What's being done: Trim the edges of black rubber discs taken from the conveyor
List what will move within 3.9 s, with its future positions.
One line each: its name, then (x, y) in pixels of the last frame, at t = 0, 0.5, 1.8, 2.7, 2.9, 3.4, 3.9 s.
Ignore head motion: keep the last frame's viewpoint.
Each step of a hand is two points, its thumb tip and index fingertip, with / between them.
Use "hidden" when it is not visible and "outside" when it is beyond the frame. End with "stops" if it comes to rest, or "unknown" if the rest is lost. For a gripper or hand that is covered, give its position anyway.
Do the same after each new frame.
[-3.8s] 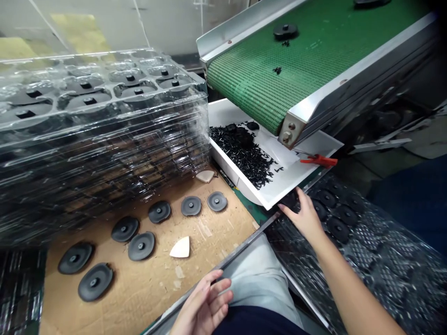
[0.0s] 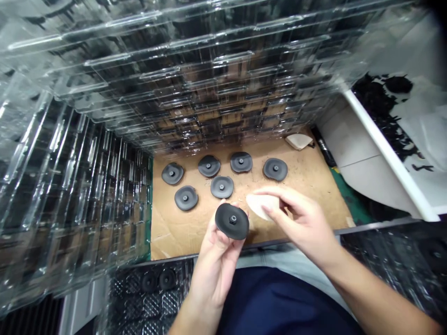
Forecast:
black rubber disc: (232, 221) (231, 240) (223, 219) (227, 227) (228, 225) (226, 221) (230, 219)
white triangular sponge pad: (262, 205) (238, 265) (264, 210) (252, 234) (258, 211) (258, 208) (275, 205)
left hand: (227, 229)/(227, 206) (243, 244)/(226, 210) (207, 225)/(209, 201) (222, 241)/(207, 207) (225, 242)/(207, 209) (220, 236)/(207, 206) (224, 235)/(221, 202)
right hand: (256, 211)/(246, 205) (239, 250)/(217, 250) (263, 215)/(262, 202) (257, 242)/(240, 230) (258, 240)/(242, 230) (259, 220)/(249, 210) (269, 212)/(257, 199)

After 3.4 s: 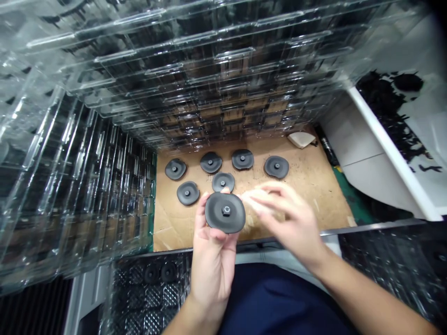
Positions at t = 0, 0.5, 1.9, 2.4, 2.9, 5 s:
black rubber disc: (225, 212) (229, 211) (254, 250) (250, 251) (241, 239) (265, 237)
white triangular sponge pad: (256, 201) (273, 199) (260, 234) (255, 220) (218, 219) (260, 260)
left hand: (218, 226)/(207, 198) (222, 225)/(221, 195) (238, 256)/(253, 215) (246, 256)/(252, 215) (229, 244)/(233, 211) (262, 260)/(269, 228)
right hand: (258, 213)/(248, 204) (267, 206)/(256, 193) (285, 236)/(259, 224) (256, 221)/(231, 225) (246, 214)/(219, 221) (308, 248)/(274, 243)

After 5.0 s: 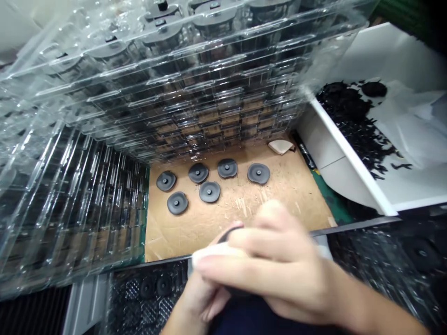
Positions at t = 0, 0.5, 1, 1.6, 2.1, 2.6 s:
black rubber disc: (230, 238) (224, 271) (221, 249) (217, 225) (219, 243) (214, 257)
white triangular sponge pad: (210, 255) (211, 227) (213, 208) (190, 233) (238, 236) hidden
left hand: (222, 258)/(238, 231) (216, 261)/(222, 249) unknown
right hand: (251, 244)/(223, 241) (216, 244)/(202, 249) (226, 214)/(206, 221) (213, 248)/(193, 239) (245, 242)/(223, 235) (214, 227)/(195, 233)

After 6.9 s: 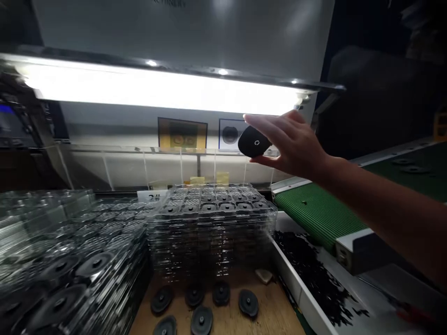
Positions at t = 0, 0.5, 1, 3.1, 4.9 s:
black rubber disc: (255, 141) (232, 213) hidden outside hidden
white triangular sponge pad: hidden outside outside (209, 309) (201, 317)
right hand: (250, 155)/(244, 120) (237, 236)/(210, 189) outside (224, 309)/(213, 316) (211, 330)/(199, 327)

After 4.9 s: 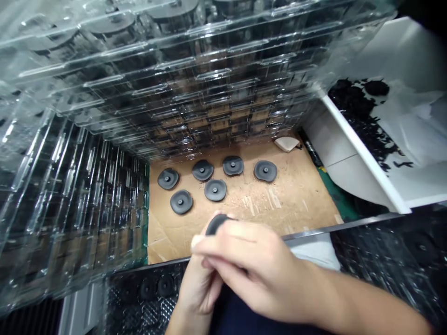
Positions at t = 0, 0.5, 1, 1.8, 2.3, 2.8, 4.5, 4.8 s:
black rubber disc: hidden (222, 233) (208, 222) (210, 230) (209, 228) (208, 227) (233, 257) (231, 254)
white triangular sponge pad: (198, 242) (236, 249) (254, 208) (236, 222) (233, 219) (229, 230) hidden (248, 220)
right hand: (221, 248)/(200, 243) (248, 244)/(229, 243) (256, 204)/(248, 197) (237, 248)/(219, 240) (237, 246)/(218, 238) (234, 245)/(216, 239) (231, 230)/(213, 233) (253, 213)/(244, 209)

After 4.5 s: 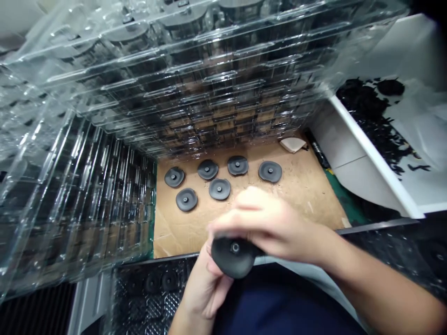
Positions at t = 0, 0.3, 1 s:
white triangular sponge pad: hidden (250, 220) (221, 243)
left hand: (228, 260)/(237, 226) (221, 261)/(227, 223) (222, 256)/(234, 222)
right hand: (232, 226)/(214, 229) (255, 213)/(246, 209) (251, 253)/(224, 252)

